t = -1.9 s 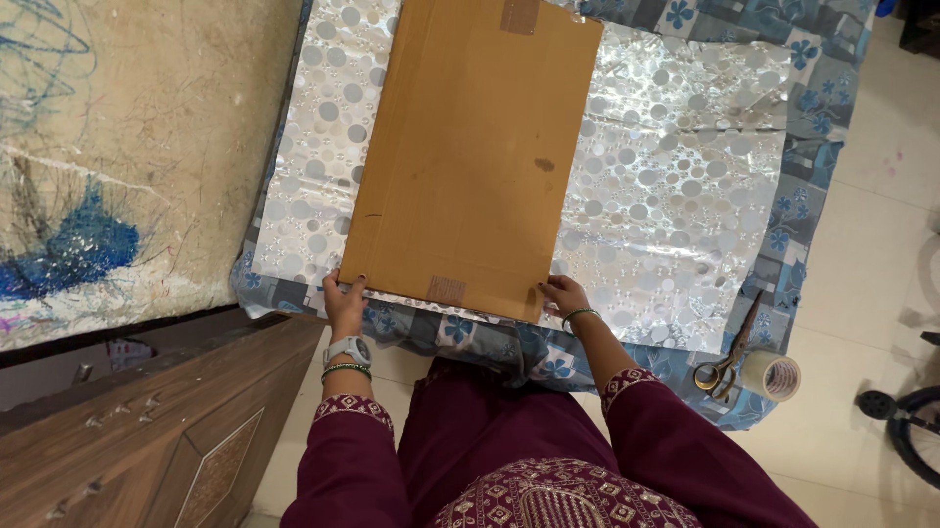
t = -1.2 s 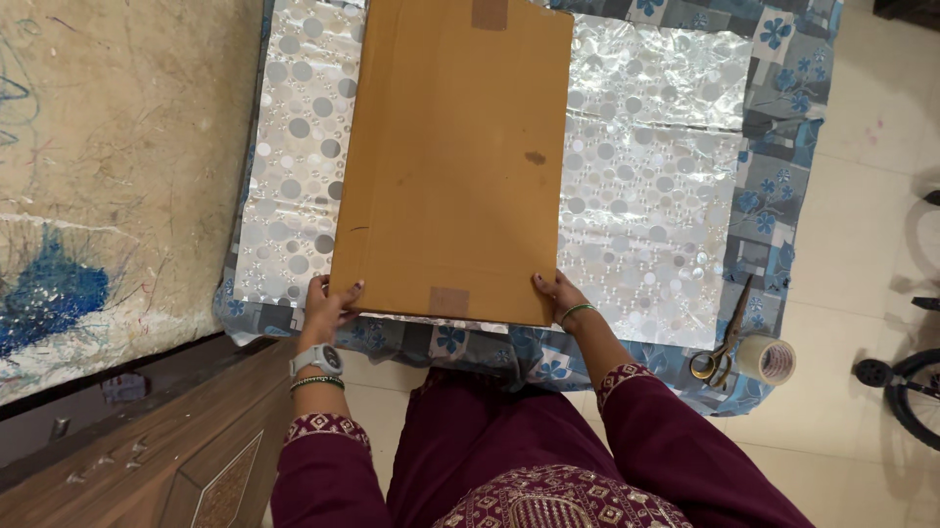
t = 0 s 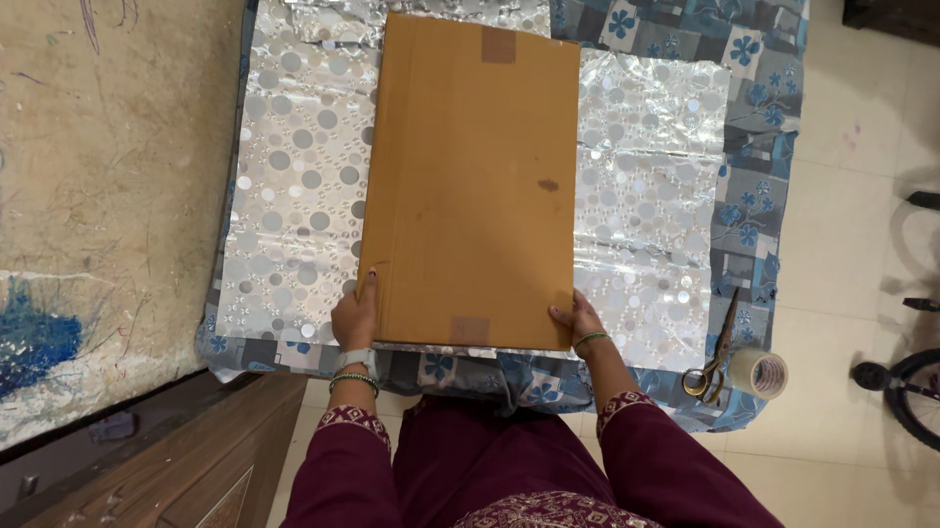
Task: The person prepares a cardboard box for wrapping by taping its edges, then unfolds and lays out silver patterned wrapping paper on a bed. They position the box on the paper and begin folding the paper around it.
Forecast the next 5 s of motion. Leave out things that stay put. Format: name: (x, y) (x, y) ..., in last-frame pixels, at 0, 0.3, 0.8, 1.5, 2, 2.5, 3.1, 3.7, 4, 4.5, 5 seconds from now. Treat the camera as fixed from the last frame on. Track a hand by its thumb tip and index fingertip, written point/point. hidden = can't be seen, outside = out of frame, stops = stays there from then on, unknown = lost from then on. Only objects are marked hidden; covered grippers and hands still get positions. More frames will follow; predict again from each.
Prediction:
flat brown cardboard box: (474, 183) (475, 187) (492, 161) (477, 132) (497, 144) (498, 154) (502, 172) (495, 162) stops
silver patterned wrapping paper: (609, 210) (609, 210) (609, 210) (609, 210) (609, 210) (609, 210) (609, 210) (609, 210) (609, 210) (491, 271) (469, 301)
left hand: (374, 275)/(366, 300) (379, 280)/(369, 301) (409, 235)/(391, 256) (539, 289)/(533, 291) (584, 302)/(574, 302) (580, 303)/(574, 306) (596, 327)/(587, 325) (580, 322)/(580, 325) (504, 309)/(507, 313) (359, 312)/(336, 338) (394, 324)/(390, 335)
right hand: (551, 309)/(556, 285) (556, 286)/(547, 282) (582, 240)/(596, 260) (604, 104)/(634, 100) (603, 111)/(617, 105) (582, 137)/(602, 130) (582, 141)/(609, 135) (577, 136)/(603, 128) (621, 153)/(648, 134) (672, 244)/(720, 247) (672, 277)/(693, 282)

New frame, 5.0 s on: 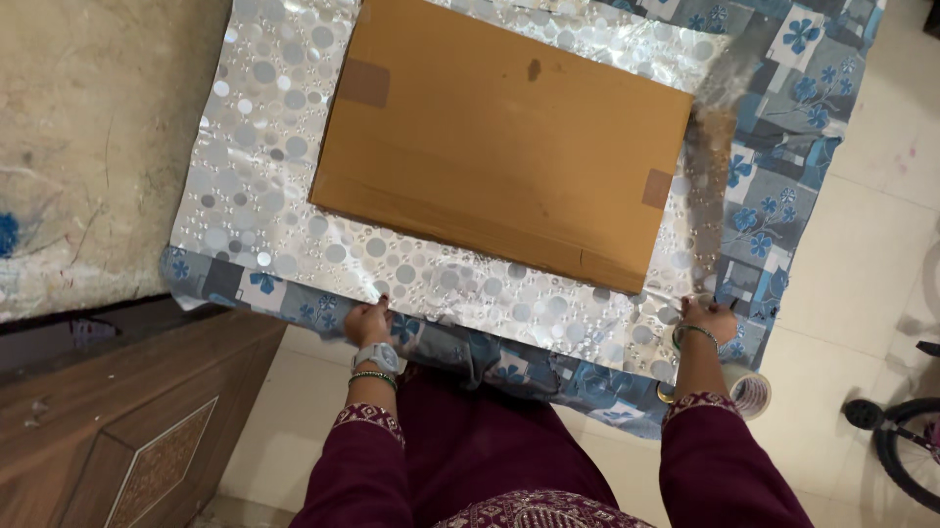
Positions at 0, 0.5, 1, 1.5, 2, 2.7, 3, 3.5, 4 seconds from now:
silver patterned wrapping paper: (463, 290) (469, 296) (480, 302) (492, 297) (548, 66) (563, 76) (530, 87) (534, 55) (561, 49)
left hand: (387, 292)/(382, 302) (402, 305)/(393, 309) (438, 281)/(407, 269) (515, 78)/(515, 59) (495, 62)/(504, 32) (516, 60)/(515, 44) (540, 125)/(527, 94) (599, 287)/(596, 237) (615, 305)/(630, 259)
right hand: (685, 291)/(706, 300) (705, 304)/(710, 303) (704, 293)/(721, 303) (710, 162)/(729, 164) (722, 209)/(736, 223) (736, 218)/(743, 222) (726, 216)/(738, 223) (701, 256)/(729, 258) (673, 333)/(700, 296)

